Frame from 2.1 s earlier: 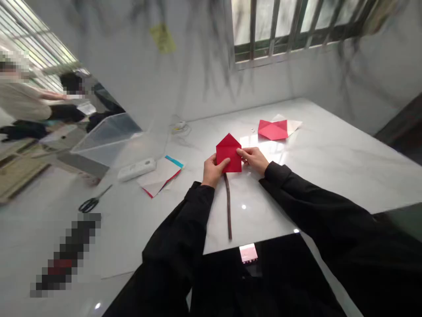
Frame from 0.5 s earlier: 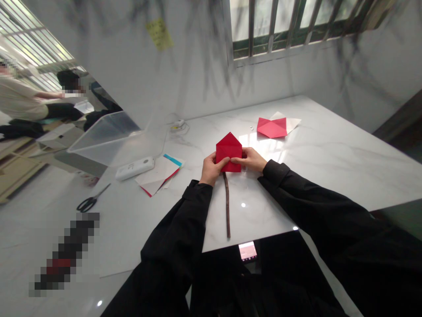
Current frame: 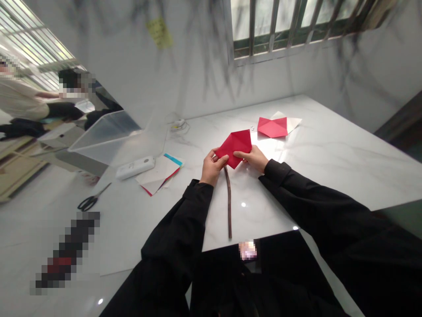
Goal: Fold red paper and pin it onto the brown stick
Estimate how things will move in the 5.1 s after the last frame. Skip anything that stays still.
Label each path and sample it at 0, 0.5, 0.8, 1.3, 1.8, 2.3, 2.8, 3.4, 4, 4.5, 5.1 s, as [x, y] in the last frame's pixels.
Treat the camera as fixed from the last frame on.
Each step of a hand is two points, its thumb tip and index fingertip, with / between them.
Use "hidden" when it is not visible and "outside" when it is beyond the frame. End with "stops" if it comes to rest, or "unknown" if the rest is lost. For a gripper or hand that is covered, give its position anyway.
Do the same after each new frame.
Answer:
red folded paper: [234, 149] [229, 150] [229, 154] [229, 156] [230, 156] [231, 157] [230, 157] [216, 152] [221, 154] [223, 154] [225, 155]
left hand: [230, 156]/[223, 150] [225, 153]/[217, 146] [226, 155]/[218, 148] [227, 155]/[220, 148] [230, 157]/[225, 150] [230, 158]/[226, 150] [231, 158]/[227, 150] [216, 151]/[211, 148] [221, 153]/[218, 151] [222, 154]/[218, 149] [226, 155]/[223, 153]
right hand: [233, 153]/[237, 155] [251, 128]/[236, 146] [238, 139]/[235, 149] [231, 155]/[231, 156] [231, 154]/[232, 155] [231, 155]/[231, 155] [231, 153]/[231, 154] [254, 142]/[253, 139] [254, 129]/[254, 129] [252, 133]/[252, 133] [245, 144]/[250, 143]

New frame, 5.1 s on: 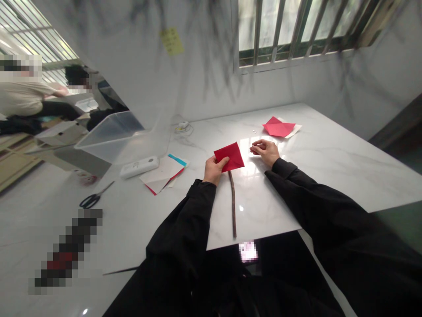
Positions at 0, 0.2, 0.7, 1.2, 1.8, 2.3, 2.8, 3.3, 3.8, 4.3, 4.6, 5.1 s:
red folded paper: [229, 157] [230, 157] [230, 160] [233, 159] [233, 158] [233, 158] [234, 158] [234, 158] [233, 158] [234, 158] [233, 159] [240, 151]
small metal pin: [251, 146] [245, 149] [235, 157] [235, 159] [234, 158] hidden hidden hidden hidden hidden hidden hidden
left hand: [231, 157]/[227, 154] [231, 157]/[228, 154] [232, 158]/[229, 154] [235, 158]/[231, 154] [235, 158]/[233, 154] [235, 158]/[233, 153] [234, 157]/[233, 154] [235, 157]/[232, 154] [235, 157]/[232, 154] [235, 157]/[232, 154] [235, 157]/[232, 154] [225, 149]/[226, 152]
right hand: [249, 147]/[253, 146] [244, 148]/[247, 148] [235, 158]/[235, 159] [235, 159]/[235, 159] [235, 158]/[235, 158] [234, 159]/[239, 156] [235, 157]/[239, 141] [234, 158]/[236, 153] [234, 158]/[234, 154] [234, 158]/[234, 155] [234, 158]/[234, 153] [240, 151]/[239, 148]

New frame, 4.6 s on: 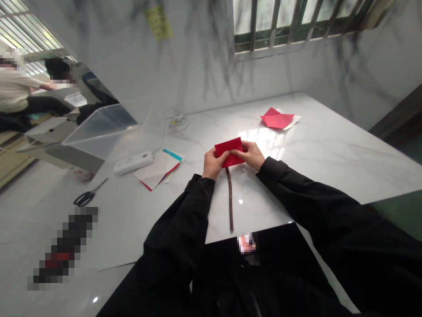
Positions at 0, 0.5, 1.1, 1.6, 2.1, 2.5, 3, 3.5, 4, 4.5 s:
red folded paper: [229, 152] [236, 144] [239, 151] [242, 150] [240, 150] [240, 149] [237, 151] [238, 144] [228, 134] [233, 135]
brown stick: [231, 195] [231, 195] [213, 184] [212, 179] [213, 182] [213, 182] [213, 185] [216, 184] [213, 178] [214, 179]
small metal pin: hidden hidden hidden hidden hidden hidden hidden [240, 144] [229, 136] [234, 137]
left hand: [231, 150]/[228, 147] [220, 142]/[222, 146] [223, 158]/[222, 150] [229, 154]/[230, 150] [231, 157]/[233, 153] [231, 157]/[233, 154] [231, 158]/[233, 154] [229, 163]/[229, 156] [222, 156]/[219, 151] [225, 157]/[222, 152]
right hand: [229, 152]/[230, 147] [236, 144]/[236, 141] [238, 154]/[236, 150] [239, 151]/[240, 150] [238, 152]/[240, 149] [239, 152]/[239, 148] [239, 152]/[234, 145] [243, 144]/[241, 130] [245, 155]/[240, 157] [244, 151]/[241, 141]

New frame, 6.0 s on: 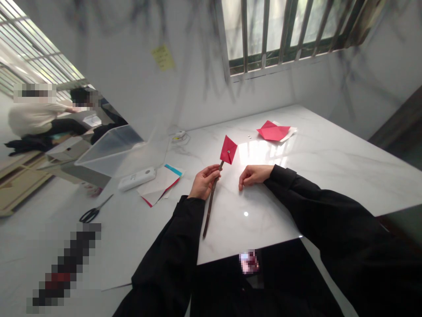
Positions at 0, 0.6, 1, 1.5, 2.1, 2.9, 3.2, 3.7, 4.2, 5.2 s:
red folded paper: [228, 150] [229, 151] [228, 151] [228, 150] [228, 151] [227, 150] [223, 149] [215, 145] [210, 162] [217, 155]
brown stick: [212, 195] [211, 196] [211, 196] [211, 196] [211, 196] [211, 195] [212, 192] [224, 191] [231, 205] [227, 202]
small metal pin: [229, 151] [229, 151] [229, 152] [229, 151] [229, 151] [228, 151] [223, 147] [215, 145] [210, 160] [217, 155]
left hand: [221, 172]/[219, 166] [222, 172]/[220, 166] [222, 172]/[219, 166] [221, 172]/[219, 167] [221, 173]/[219, 167] [221, 172]/[219, 166] [218, 170]/[216, 164] [220, 170]/[215, 158] [207, 162]/[208, 164] [216, 156]/[216, 157]
right hand: [244, 183]/[239, 187] [242, 185]/[237, 190] [242, 167]/[237, 160] [245, 159]/[246, 147] [246, 159]/[245, 148] [245, 182]/[239, 182] [240, 184]/[237, 188] [220, 190]/[220, 196] [227, 206]/[229, 214] [224, 158]/[224, 159]

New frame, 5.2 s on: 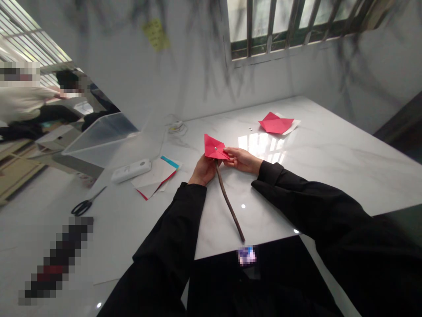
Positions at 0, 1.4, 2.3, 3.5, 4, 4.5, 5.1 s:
red folded paper: [216, 148] [227, 145] [224, 153] [211, 148] [212, 148] [215, 149] [222, 148]
small metal pin: [216, 147] [228, 144] [226, 152] [233, 158] [231, 160] [231, 157] hidden
right hand: [223, 151]/[223, 151] [231, 146]/[236, 148] [228, 149]/[229, 149] [236, 158]/[233, 160] [234, 161]/[231, 162] [232, 157]/[231, 158] [236, 141]/[237, 137]

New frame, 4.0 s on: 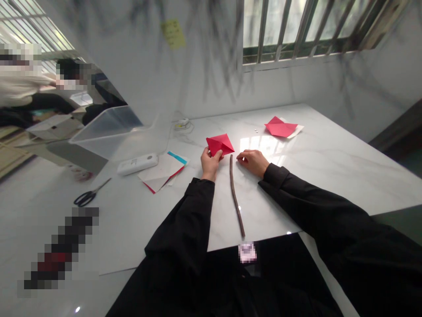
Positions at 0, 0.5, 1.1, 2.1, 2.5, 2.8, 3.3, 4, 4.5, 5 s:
red folded paper: [220, 145] [223, 146] [230, 146] [231, 149] [232, 148] [229, 143] [230, 147] [230, 148] [226, 154] [106, 140]
left hand: [223, 149]/[216, 147] [215, 144]/[217, 148] [225, 150]/[221, 147] [225, 153]/[224, 146] [224, 151]/[222, 143] [221, 149]/[218, 141] [219, 149]/[217, 142] [218, 148]/[216, 143] [218, 149]/[219, 148] [111, 157]/[92, 135]
right hand: [240, 159]/[237, 160] [238, 156]/[237, 157] [245, 140]/[245, 136] [239, 151]/[235, 151] [244, 151]/[238, 144] [240, 150]/[237, 141] [243, 146]/[242, 138] [243, 148]/[243, 139] [240, 151]/[238, 144] [240, 152]/[237, 150]

